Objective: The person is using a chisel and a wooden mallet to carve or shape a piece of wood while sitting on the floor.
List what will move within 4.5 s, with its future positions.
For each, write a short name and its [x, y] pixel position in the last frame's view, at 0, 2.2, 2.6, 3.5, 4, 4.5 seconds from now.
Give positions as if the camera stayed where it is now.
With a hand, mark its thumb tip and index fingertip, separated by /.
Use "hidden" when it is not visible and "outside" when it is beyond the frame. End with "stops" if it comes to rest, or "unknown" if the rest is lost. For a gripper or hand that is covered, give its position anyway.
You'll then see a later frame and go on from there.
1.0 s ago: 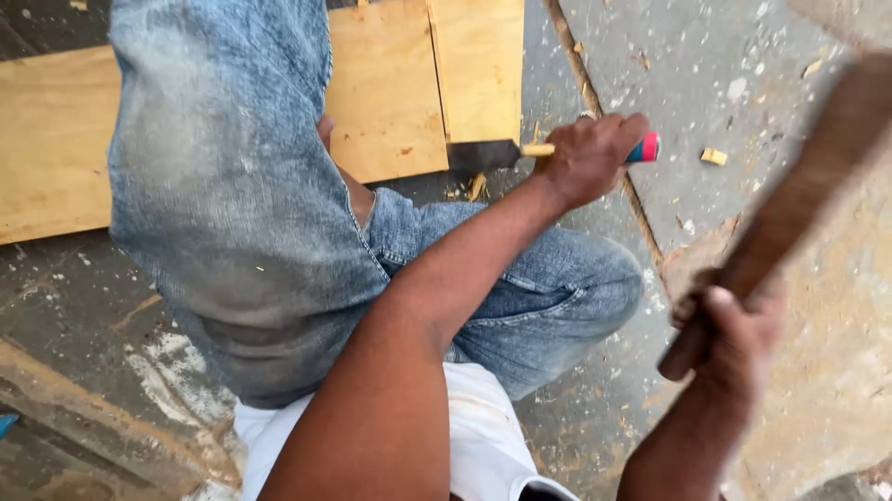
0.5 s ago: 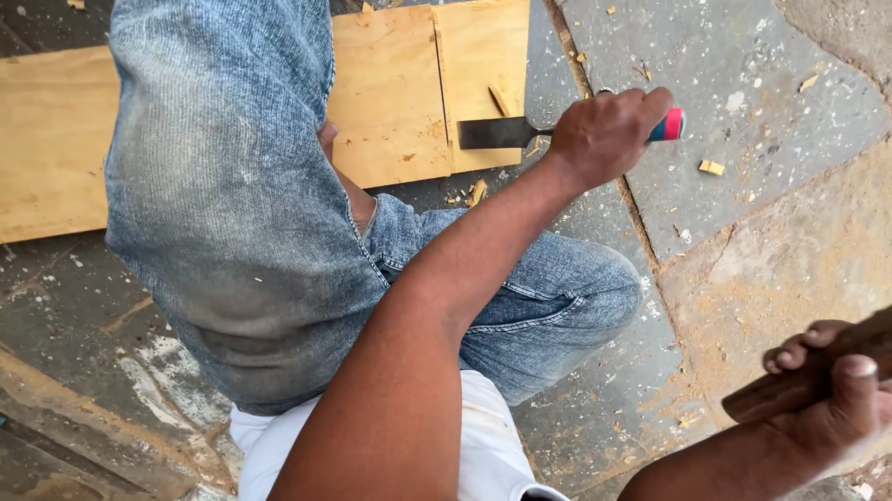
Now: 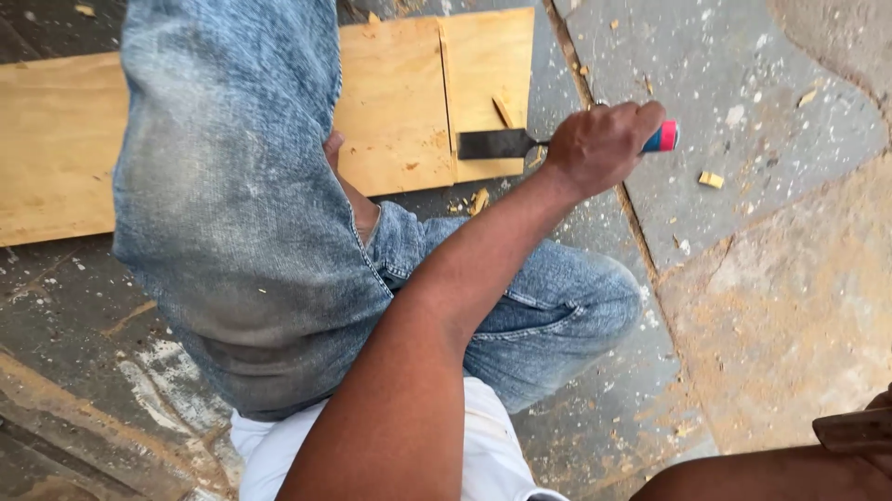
chisel with red and blue handle: [566, 141] [568, 100] [556, 109] [558, 81] stops
dark brown wooden mallet: hidden [850, 362] [716, 159] [768, 147] [803, 139] [697, 131]
left hand: [633, 124]/[641, 120] [637, 80]/[652, 72] [624, 85]/[642, 81] [624, 64]/[641, 52] [619, 64]/[637, 51] [620, 57]/[636, 47]

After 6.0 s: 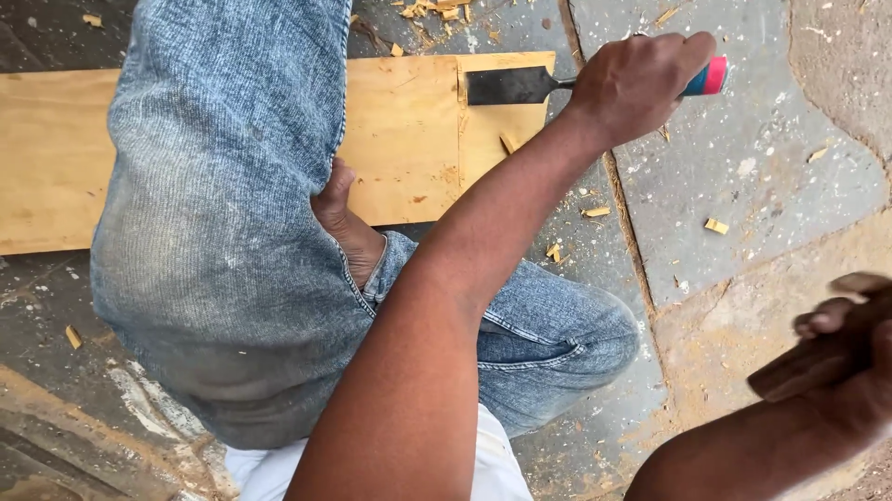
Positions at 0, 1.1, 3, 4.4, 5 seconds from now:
chisel with red and blue handle: [592, 82] [585, 91] outside [580, 47] [558, 0]
dark brown wooden mallet: [843, 348] [725, 156] [796, 210] outside [629, 135]
left hand: [669, 64]/[687, 55] [665, 67]/[679, 67] [684, 36]/outside [634, 68]/[589, 53] [590, 13]/outside
right hand: [868, 321]/[860, 303] [683, 239]/[760, 169] [695, 311]/[806, 244] [791, 360]/[815, 352] [578, 259]/[698, 154]

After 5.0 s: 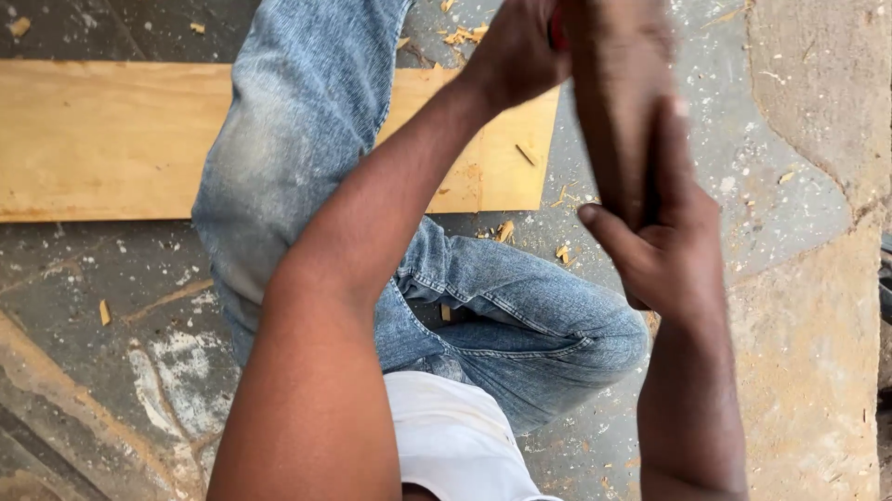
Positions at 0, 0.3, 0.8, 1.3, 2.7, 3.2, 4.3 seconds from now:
chisel with red and blue handle: [557, 31] [568, 69] [586, 60] [578, 75] [560, 118] [557, 104] [547, 147]
dark brown wooden mallet: [620, 97] [757, 118] [864, 292] [702, 120] [859, 207] [690, 118] [588, 115]
left hand: [581, 40]/[568, 27] [600, 89]/[578, 72] [627, 80]/[595, 63] [610, 86]/[580, 80] [593, 131]/[564, 120] [593, 119]/[560, 108] [577, 157]/[569, 140]
right hand: [584, 211]/[671, 101] [667, 245]/[837, 149] [801, 299]/[808, 302] [621, 214]/[644, 207] [720, 295]/[889, 253] [622, 258]/[744, 159] [573, 249]/[646, 158]

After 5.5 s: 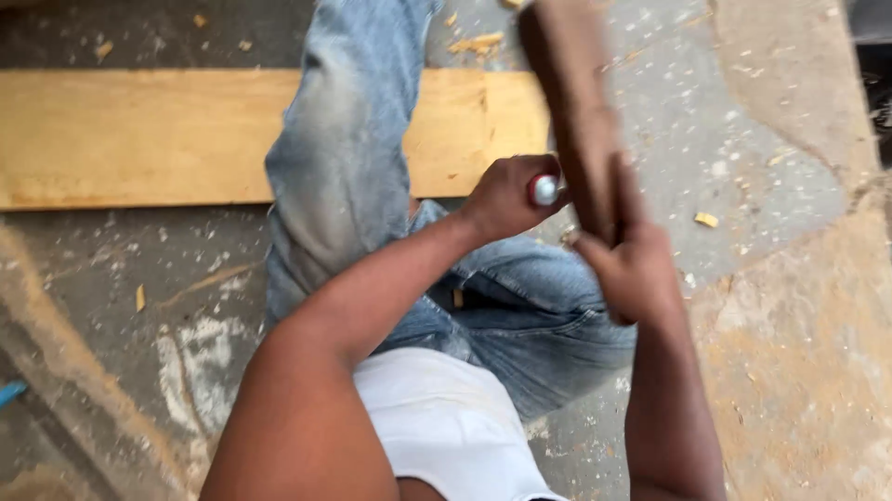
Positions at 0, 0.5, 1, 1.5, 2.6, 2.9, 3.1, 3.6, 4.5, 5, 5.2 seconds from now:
chisel with red and blue handle: [541, 191] [559, 195] [559, 189] [572, 187] [540, 279] [543, 293] [538, 315] [534, 305] [525, 247] [531, 279] [524, 257]
dark brown wooden mallet: [583, 132] [612, 154] [663, 183] stops
light wooden plank: [223, 136] [223, 136] [223, 136] [223, 136] [228, 168] [233, 156] stops
left hand: [571, 197]/[554, 183] [622, 265]/[626, 259] [492, 252]/[452, 239] [464, 232]/[453, 189] [494, 175]/[471, 155] [497, 149]/[474, 98] [497, 155]/[477, 104] [497, 158]/[479, 106] stops
right hand: [561, 240]/[607, 156] [605, 188]/[581, 192] [536, 192]/[550, 175] [543, 195]/[556, 179] [538, 312]/[547, 277] [545, 340]/[555, 299] [542, 358]/[550, 325] [532, 344]/[540, 314] [527, 295]/[532, 269] [529, 317]/[536, 289] [526, 299]/[533, 276]

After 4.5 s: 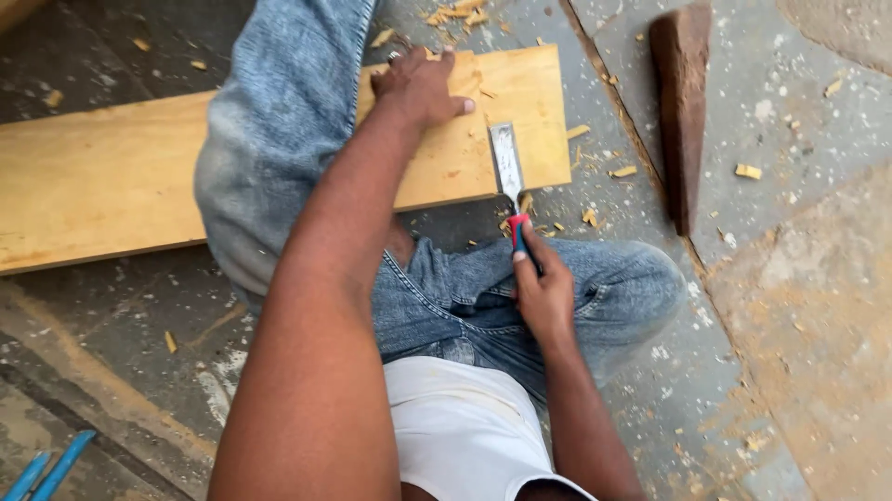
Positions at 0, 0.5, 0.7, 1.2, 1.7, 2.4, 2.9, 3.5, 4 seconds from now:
chisel with red and blue handle: [517, 216] [527, 250] [519, 225] [526, 241] [530, 245] [524, 217] [519, 216] [519, 203] [521, 231]
right hand: [521, 269]/[527, 239] [525, 292]/[534, 259] [523, 272]/[531, 244] [527, 288]/[535, 257] [526, 285]/[534, 255] [525, 260]/[532, 231] [522, 260]/[532, 229] [519, 240]/[526, 210] [520, 263]/[526, 232]

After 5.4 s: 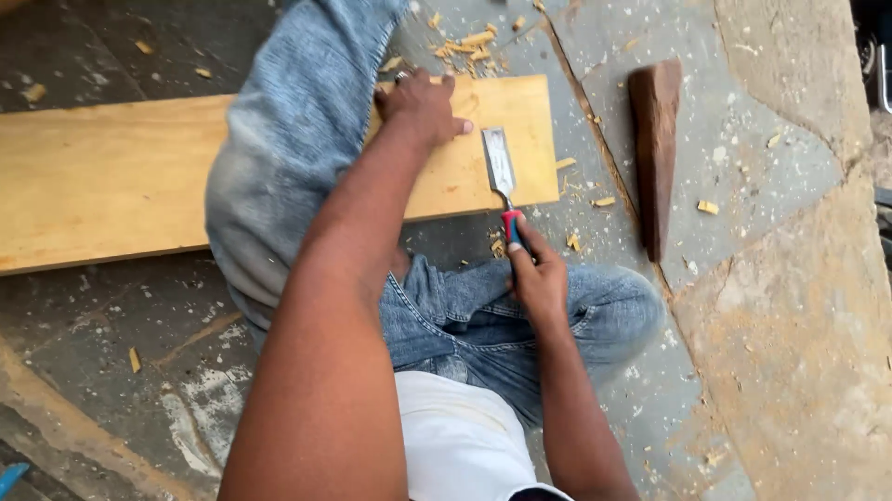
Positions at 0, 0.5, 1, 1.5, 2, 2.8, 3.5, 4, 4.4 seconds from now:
chisel with red and blue handle: [510, 210] [511, 226] [605, 187] [575, 130] [601, 133] [583, 118] [656, 167] [594, 316] [661, 178]
light wooden plank: [187, 174] [187, 174] [194, 149] [143, 163] [205, 131] [167, 193] [206, 244] [184, 269] [184, 269]
left hand: [479, 140]/[454, 82] [474, 133]/[449, 74] [461, 90]/[433, 51] [512, 152]/[500, 105] [523, 53]/[485, 12] [497, 119]/[473, 49] [484, 163]/[478, 126] [558, 345]/[630, 311] [692, 235]/[717, 157]
right hand: [516, 252]/[519, 229] [514, 255]/[517, 227] [570, 227]/[583, 206] [543, 161]/[566, 148] [551, 174]/[582, 152] [538, 166]/[573, 139] [602, 193]/[623, 183] [629, 285]/[602, 251] [668, 299]/[647, 256]

